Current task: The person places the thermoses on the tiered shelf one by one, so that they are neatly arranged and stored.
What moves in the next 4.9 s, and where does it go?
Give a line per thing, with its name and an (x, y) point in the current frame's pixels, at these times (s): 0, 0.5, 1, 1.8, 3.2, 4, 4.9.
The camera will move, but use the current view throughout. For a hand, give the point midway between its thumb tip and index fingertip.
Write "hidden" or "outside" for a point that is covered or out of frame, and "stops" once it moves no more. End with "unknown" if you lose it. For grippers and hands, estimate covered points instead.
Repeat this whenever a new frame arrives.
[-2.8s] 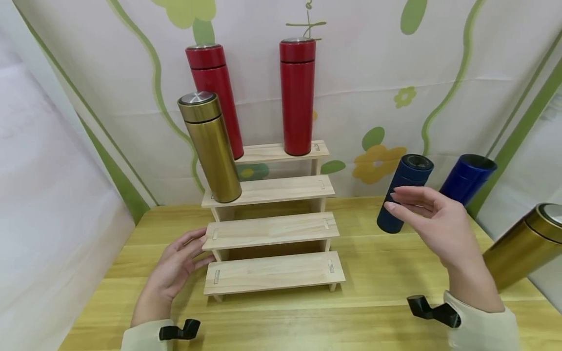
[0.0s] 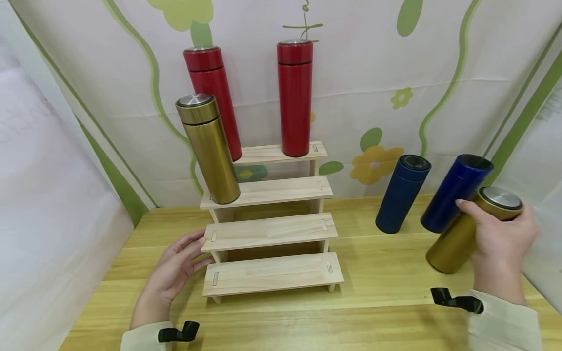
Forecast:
gold thermos: (468, 232) (412, 225) (396, 228) (397, 228) (394, 227) (403, 220) (385, 198)
right hand: (479, 197) (413, 199) (391, 204) (403, 211) (402, 214) (414, 204) (394, 181)

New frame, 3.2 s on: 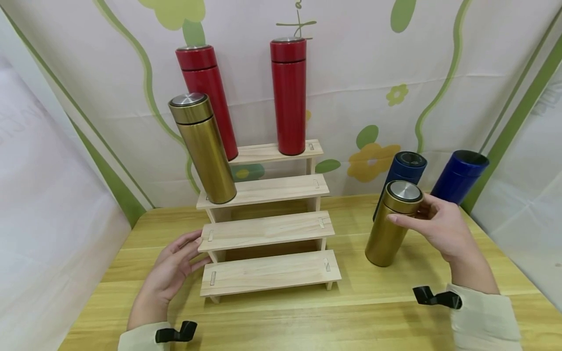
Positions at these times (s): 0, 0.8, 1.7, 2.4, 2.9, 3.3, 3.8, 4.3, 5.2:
gold thermos: (391, 224) (399, 217) (382, 195) (334, 152) (304, 141) (300, 141) stops
right hand: (398, 211) (410, 201) (389, 178) (328, 122) (293, 107) (287, 108) (288, 112) (296, 111) (356, 167)

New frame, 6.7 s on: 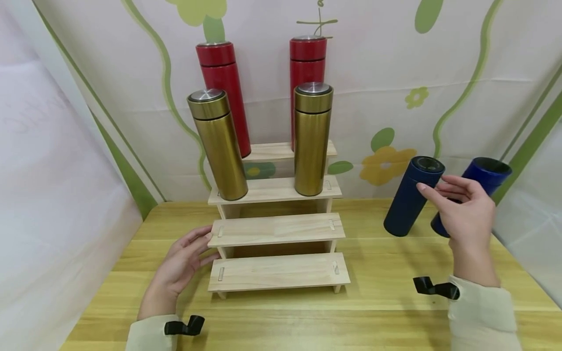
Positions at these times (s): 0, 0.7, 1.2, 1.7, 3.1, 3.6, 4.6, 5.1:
matte navy blue thermos: (412, 196) (413, 196) (413, 196) (412, 196) (419, 190) (421, 188) (412, 191) (401, 190)
right hand: (436, 182) (422, 186) (421, 187) (419, 188) (425, 182) (427, 180) (416, 181) (406, 180)

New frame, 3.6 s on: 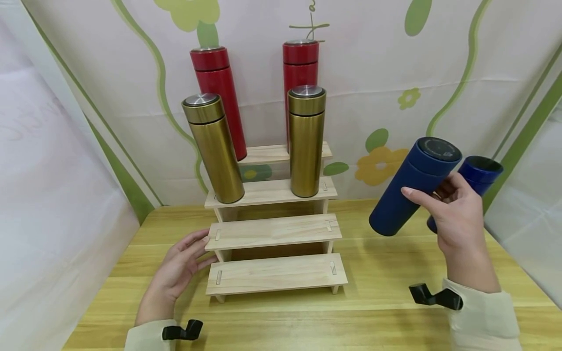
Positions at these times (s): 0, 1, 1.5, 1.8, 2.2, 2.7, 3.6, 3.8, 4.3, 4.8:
matte navy blue thermos: (412, 187) (404, 189) (394, 189) (339, 192) (272, 198) (236, 198) (222, 195) stops
right hand: (421, 179) (410, 181) (399, 180) (338, 183) (270, 190) (230, 188) (216, 183) stops

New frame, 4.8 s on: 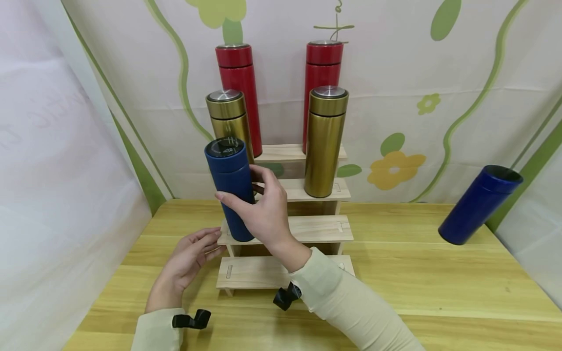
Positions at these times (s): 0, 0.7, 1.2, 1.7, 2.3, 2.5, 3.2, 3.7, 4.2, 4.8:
right hand: (232, 178) (230, 179) (241, 184) (285, 207) (314, 206) (329, 201) (358, 190) (415, 189) (507, 189) (508, 196)

